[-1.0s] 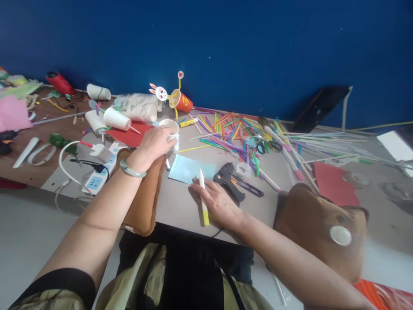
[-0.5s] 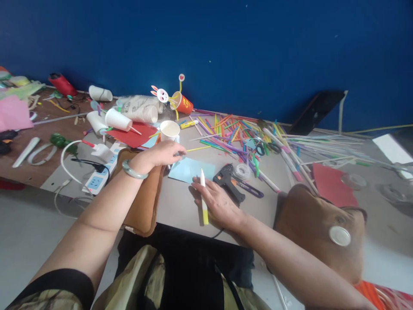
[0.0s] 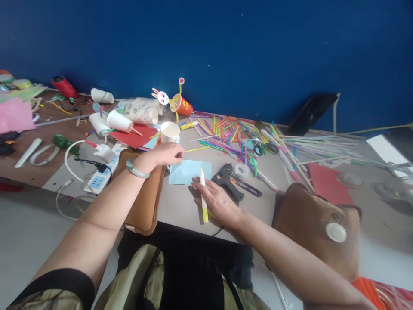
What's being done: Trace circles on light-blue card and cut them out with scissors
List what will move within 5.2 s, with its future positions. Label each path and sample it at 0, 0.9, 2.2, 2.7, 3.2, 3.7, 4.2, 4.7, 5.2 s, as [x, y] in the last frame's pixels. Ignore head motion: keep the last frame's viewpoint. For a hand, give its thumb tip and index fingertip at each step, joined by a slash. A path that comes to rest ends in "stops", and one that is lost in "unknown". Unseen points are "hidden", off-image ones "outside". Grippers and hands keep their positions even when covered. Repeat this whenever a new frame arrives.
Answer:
white marker with yellow cap: [204, 196] [207, 191] [193, 178] stops
white marker with pink end: hidden hidden hidden hidden hidden hidden hidden [271, 138] [296, 125]
right hand: [198, 197]/[191, 185] [204, 191]/[194, 178] [221, 201]/[214, 198] [286, 169]/[282, 164] [267, 149]/[265, 148] [280, 148]/[276, 146] [275, 148]/[270, 147] [277, 150]/[276, 147] [290, 139]/[286, 144]

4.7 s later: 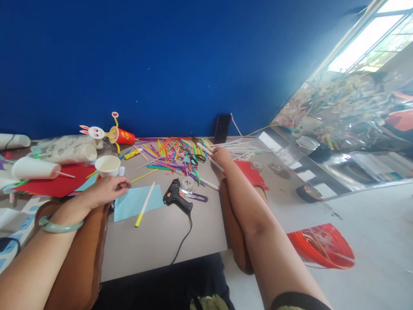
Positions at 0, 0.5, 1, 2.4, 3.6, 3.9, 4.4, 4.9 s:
white paper cup: [108, 167] [108, 167] [108, 167] [108, 167] [116, 156] [114, 163] [115, 190] [120, 195]
light-blue card: [137, 201] [137, 201] [137, 201] [137, 201] [145, 197] [132, 199] [131, 204] [131, 204]
white marker with pink end: [205, 149] [215, 137] [218, 134] [162, 167] [157, 185] [145, 196] [149, 190] [150, 184]
left hand: [128, 190]/[130, 188] [126, 191]/[129, 188] [128, 188]/[129, 187] [145, 189]/[135, 203] [118, 161]/[122, 161] [111, 167]/[112, 167] [116, 190]/[116, 194] [123, 199]/[123, 205]
right hand: [211, 157]/[211, 155] [215, 147]/[214, 151] [213, 144]/[214, 147] [151, 167]/[160, 172] [160, 193]/[148, 189] [147, 204]/[137, 200] [148, 203]/[143, 195] [148, 197]/[140, 188]

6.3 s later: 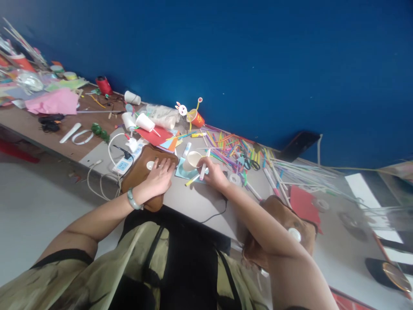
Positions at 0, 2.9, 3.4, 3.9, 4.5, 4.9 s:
white paper cup: [193, 162] [190, 164] [190, 164] [190, 164] [194, 153] [201, 150]
white marker with pink end: [205, 166] [209, 132] [182, 165] [199, 148] [188, 149] [195, 148]
black glue gun: [223, 183] [223, 183] [223, 183] [223, 183] [222, 182] [234, 185]
left hand: [168, 177]/[174, 163] [205, 141]/[208, 139] [187, 176]/[184, 175] [196, 157]/[192, 161] [186, 157]/[184, 159] [192, 154]/[185, 160]

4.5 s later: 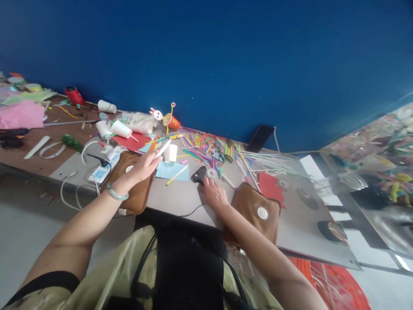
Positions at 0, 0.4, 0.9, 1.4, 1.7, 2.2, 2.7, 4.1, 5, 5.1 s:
white paper cup: [170, 153] [177, 150] [176, 151] [176, 151] [176, 151] [175, 150] [176, 170] stops
light-blue card: [172, 171] [172, 171] [172, 171] [183, 178] stops
white marker with yellow cap: [177, 175] [177, 175] [181, 180] [190, 190] stops
white marker with pink end: [163, 149] [170, 148] [173, 166] [181, 177] [179, 174] [179, 182] [162, 176] [196, 169] [192, 189] [192, 189]
black glue gun: [199, 177] [208, 177] stops
left hand: [161, 156]/[161, 160] [168, 154]/[162, 160] [172, 171]/[170, 178] [179, 185]/[181, 184] [177, 183]/[179, 184] [175, 191]/[177, 186] [164, 187]/[168, 183] [172, 177]/[170, 180] [170, 175]/[164, 179] [169, 175]/[163, 179]
right hand: [204, 185]/[204, 182] [211, 184]/[211, 181] [181, 181]/[178, 176] [193, 185]/[191, 183] [190, 164]/[189, 161] [181, 153]/[183, 156] [184, 174]/[182, 176] [198, 171]/[194, 165] [188, 187]/[185, 184] [188, 186]/[185, 184]

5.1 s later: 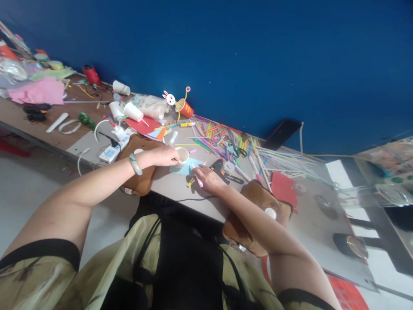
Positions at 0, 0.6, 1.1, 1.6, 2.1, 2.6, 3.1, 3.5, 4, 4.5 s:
white marker with pink end: [198, 179] [198, 179] [197, 179] [193, 190] [176, 184] [172, 178] [175, 183] [186, 181] [194, 167] [199, 159]
right hand: [194, 176]/[191, 173] [194, 177]/[191, 174] [193, 176]/[191, 175] [186, 186]/[183, 181] [173, 181]/[173, 179] [171, 176]/[173, 177] [175, 180]/[176, 183] [184, 180]/[183, 179] [190, 168]/[190, 170] [193, 161]/[193, 166]

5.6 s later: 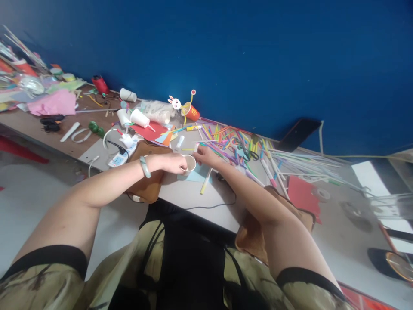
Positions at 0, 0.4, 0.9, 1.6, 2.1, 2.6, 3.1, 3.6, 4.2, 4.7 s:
white paper cup: [188, 164] [188, 166] [187, 165] [187, 165] [182, 139] [189, 132] [192, 129] [199, 132] stops
light-blue card: [197, 174] [197, 174] [197, 174] [197, 174] [197, 174] [206, 168] [204, 172] [209, 173] [198, 174] [196, 173]
white marker with pink end: [196, 149] [188, 145] [176, 145] [208, 143] [205, 172] [205, 176] [206, 171] [208, 174] [223, 166] [245, 162]
left hand: [184, 172]/[177, 168] [186, 172]/[177, 169] [183, 172]/[176, 169] [184, 172]/[176, 171] [181, 149]/[173, 149] [187, 140]/[187, 141] [190, 144]/[194, 137] [200, 167]/[204, 167] [196, 190]/[194, 185] [198, 196]/[197, 182]
right hand: [193, 155]/[195, 157] [187, 151]/[189, 152] [176, 153]/[178, 155] [205, 147]/[200, 145] [208, 185]/[203, 184] [205, 187]/[201, 184] [200, 188]/[198, 179] [201, 187]/[199, 179] [219, 180]/[214, 173] [243, 176]/[237, 167]

